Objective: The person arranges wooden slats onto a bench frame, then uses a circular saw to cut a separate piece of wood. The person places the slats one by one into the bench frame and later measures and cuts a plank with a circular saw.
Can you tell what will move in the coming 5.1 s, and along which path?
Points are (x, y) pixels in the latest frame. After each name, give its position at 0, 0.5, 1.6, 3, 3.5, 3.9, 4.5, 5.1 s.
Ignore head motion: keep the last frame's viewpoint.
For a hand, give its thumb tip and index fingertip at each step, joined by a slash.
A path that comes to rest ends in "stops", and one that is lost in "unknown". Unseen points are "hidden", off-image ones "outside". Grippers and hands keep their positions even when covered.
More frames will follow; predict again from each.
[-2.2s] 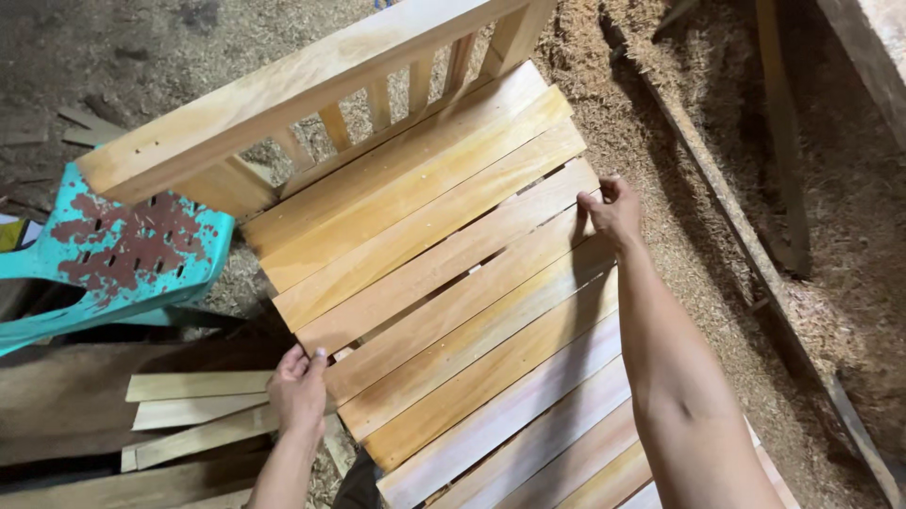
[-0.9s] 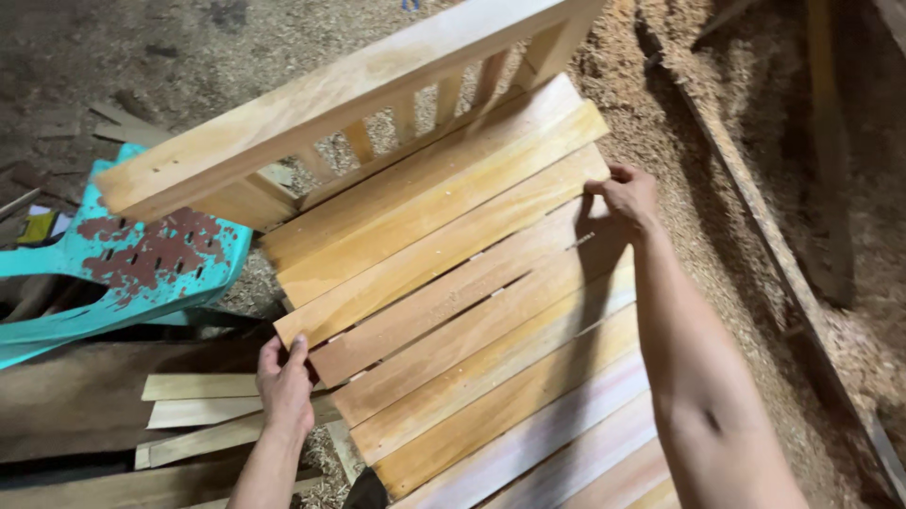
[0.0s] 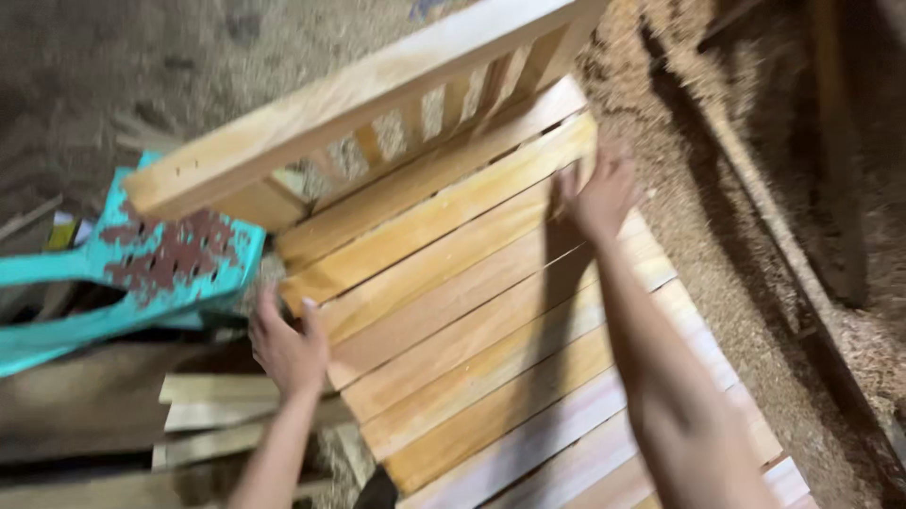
left hand: (309, 304)/(270, 285) (480, 404)/(478, 342) outside outside unknown
right hand: (560, 169)/(607, 137) (533, 394)/(561, 364) outside outside outside outside outside outside

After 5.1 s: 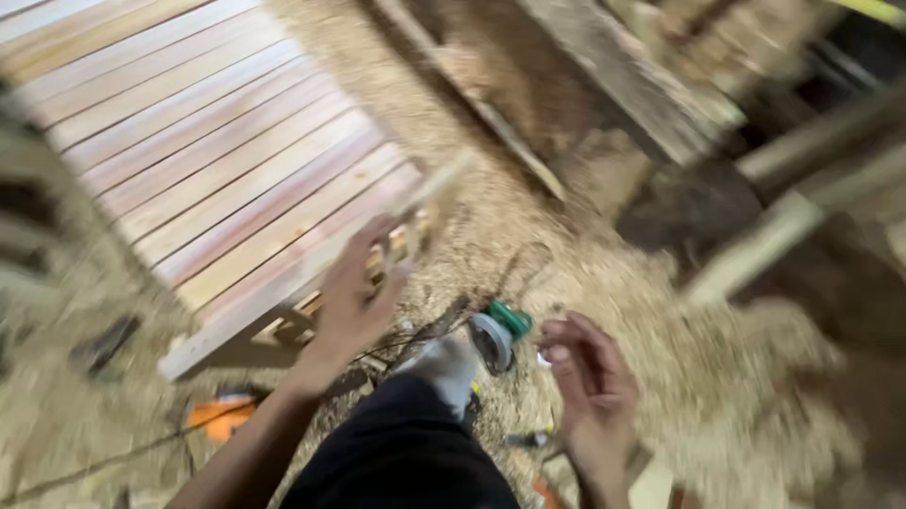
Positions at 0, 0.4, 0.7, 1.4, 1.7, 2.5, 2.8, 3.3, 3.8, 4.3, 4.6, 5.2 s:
left hand: (397, 272)/(386, 225) (458, 120)/(429, 79) (463, 1)/outside outside outside outside outside outside outside outside outside outside
right hand: (560, 357)/(569, 322) (588, 171)/(588, 149) outside outside outside outside outside outside outside outside outside outside

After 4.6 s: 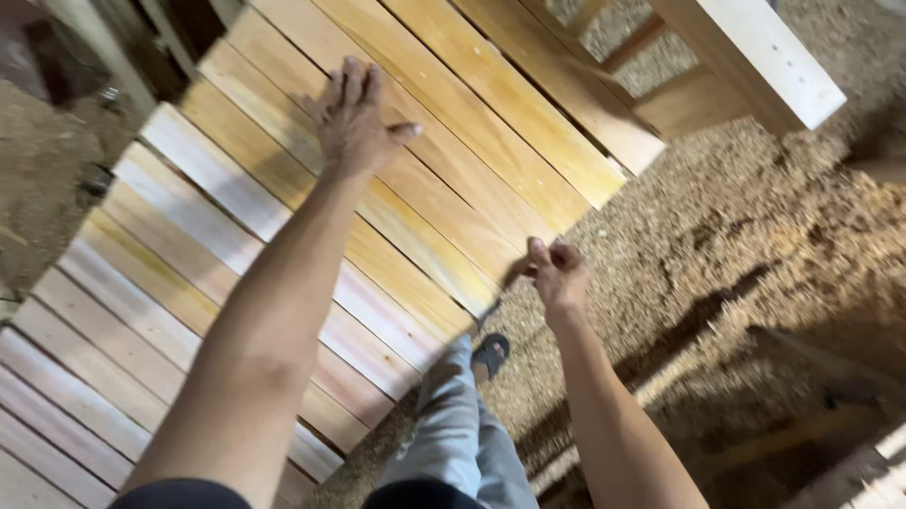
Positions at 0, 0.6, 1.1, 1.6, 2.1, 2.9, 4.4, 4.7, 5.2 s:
pinkish-tan wooden slat: (403, 124) (403, 124) (404, 121) (420, 113) stops
golden wooden slat: (446, 102) (446, 102) (446, 102) (446, 102) (446, 102) (446, 102) (462, 99) (475, 100) (545, 134)
light orange wooden slat: (375, 151) (375, 151) (375, 151) (375, 151) (375, 151) (401, 162) (419, 179) (387, 147) (499, 197)
left hand: (429, 123)/(374, 44) (423, 118)/(387, 63) (363, 64)/outside (420, 146)/(385, 80) (451, 180)/(435, 117) (438, 224)/(429, 146) (416, 213)/(460, 185) (411, 193)/(447, 163) (478, 227)/(526, 211)
right hand: (531, 235)/(539, 243) (529, 237)/(547, 247) (535, 245)/(543, 255) (577, 304)/(548, 300) (535, 281)/(526, 277) (529, 280)/(531, 286) (594, 209)/(597, 217) (600, 211)/(608, 214) (670, 327)/(681, 322)

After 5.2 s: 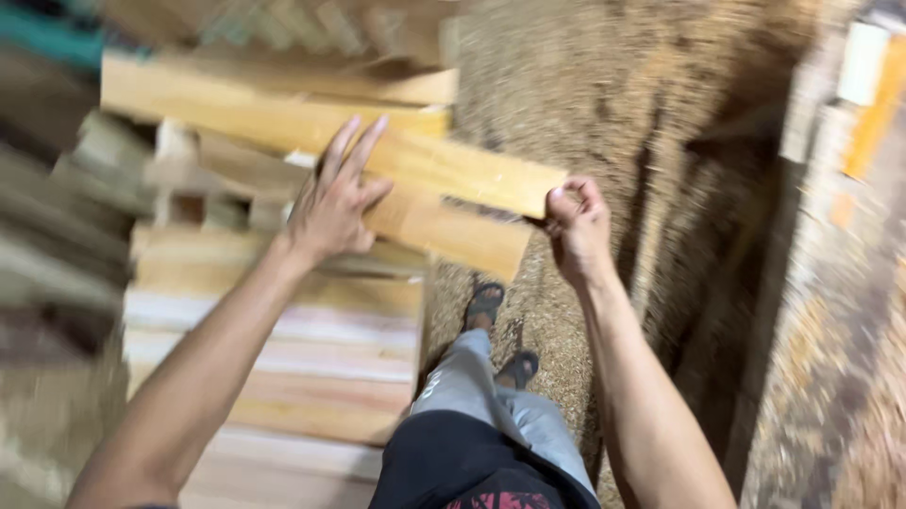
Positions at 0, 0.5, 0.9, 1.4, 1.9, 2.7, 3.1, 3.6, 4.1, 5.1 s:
golden wooden slat: (333, 137) (563, 286) (748, 450) (771, 466) (764, 441) (810, 494) stops
light orange wooden slat: (354, 198) (538, 332) (693, 468) (759, 483) (760, 487) (768, 468) (768, 468) (773, 491) outside outside
orange try square: (875, 106) (875, 106) (875, 106) (875, 106) (875, 106) (872, 100) (866, 199) (815, 503) outside outside
short orange pencil: (842, 211) (842, 211) (842, 211) (842, 211) (842, 211) (828, 207) (851, 300) outside outside outside
left hand: (362, 228)/(382, 194) (528, 359)/(570, 333) (664, 489)/(728, 497) outside (776, 469)/(799, 478) (826, 150)/(789, 143) (791, 229)/(779, 230) (744, 478)/(760, 464) outside outside
right hand: (553, 197)/(559, 189) (693, 392)/(699, 388) outside outside outside (777, 209)/(786, 211) (787, 291)/(802, 287) (729, 486)/(724, 480) outside outside

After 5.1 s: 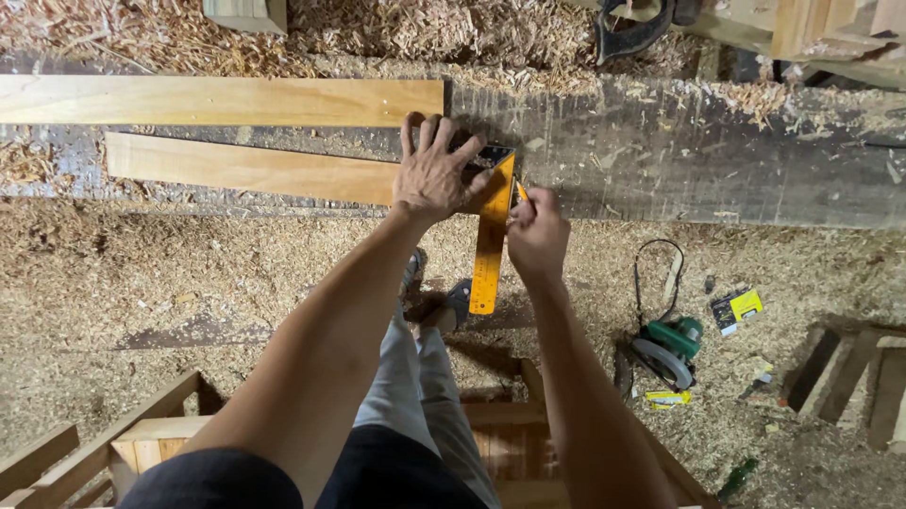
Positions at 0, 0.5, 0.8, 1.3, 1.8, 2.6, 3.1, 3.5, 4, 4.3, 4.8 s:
orange try square: (491, 230) (491, 230) (477, 208) (423, 128) (419, 131) (412, 127) (208, 135) (37, 161) outside outside outside
short orange pencil: (522, 194) (521, 209) (521, 218) (477, 160) (467, 133) (475, 133) (243, 117) (63, 143) outside stops
left hand: (503, 171)/(486, 131) (500, 175)/(486, 136) (479, 155)/(466, 111) (418, 86)/(411, 50) (435, 114)/(422, 43) (430, 91)/(410, 22) (203, 77)/(152, 33) (99, 142)/(120, 138) outside/(4, 151) outside (225, 146)/(218, 122)
right hand: (529, 206)/(527, 192) (533, 241)/(531, 235) (535, 232)/(533, 235) (494, 184)/(489, 186) (483, 165)/(480, 162) (492, 167)/(498, 173) (312, 132)/(319, 130) (147, 136)/(155, 133) (60, 138)/(79, 143) (65, 128)/(84, 131) (272, 137)/(275, 138)

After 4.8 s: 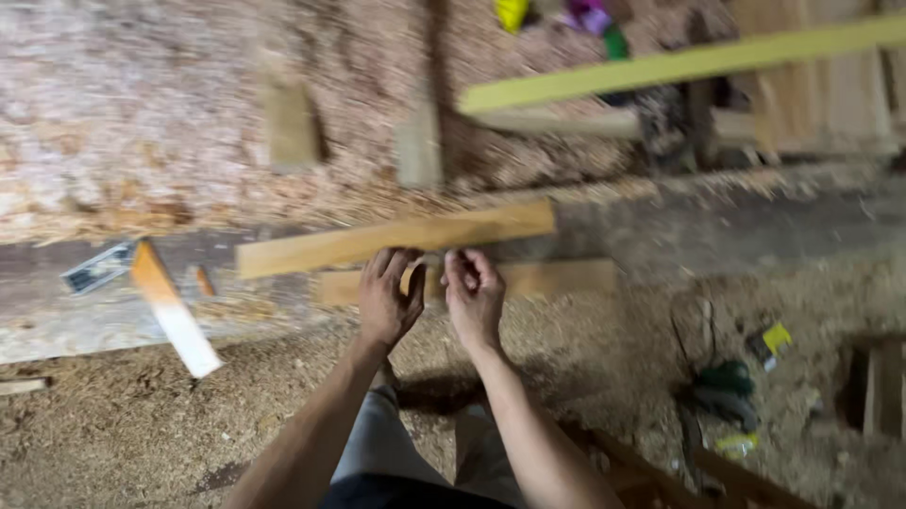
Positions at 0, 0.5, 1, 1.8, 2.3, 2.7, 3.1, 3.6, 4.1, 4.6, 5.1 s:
light orange wooden slat: (467, 281) (447, 282) (659, 254) (791, 239) (791, 239) (791, 239) (791, 239) (787, 238) (804, 233) (762, 231) (778, 227)
green circular saw: (725, 393) (725, 393) (725, 393) (725, 393) (721, 403) (709, 408) (802, 404) outside (892, 300) (895, 284) (885, 293)
left hand: (420, 269)/(419, 253) (526, 299)/(536, 266) (708, 276)/(726, 250) (847, 326)/(859, 304) (790, 376)/(808, 362) (814, 356)/(834, 342) (894, 306)/(904, 281) (794, 265)/(797, 226) (800, 243)/(808, 214) (764, 231)/(766, 217) (781, 227)/(784, 211)
right hand: (451, 257)/(447, 258) (717, 330)/(697, 323) (843, 328)/(829, 322) (843, 362)/(830, 361) (737, 385)/(725, 386) (749, 403)/(734, 390) (868, 406)/(844, 394) outside outside outside outside

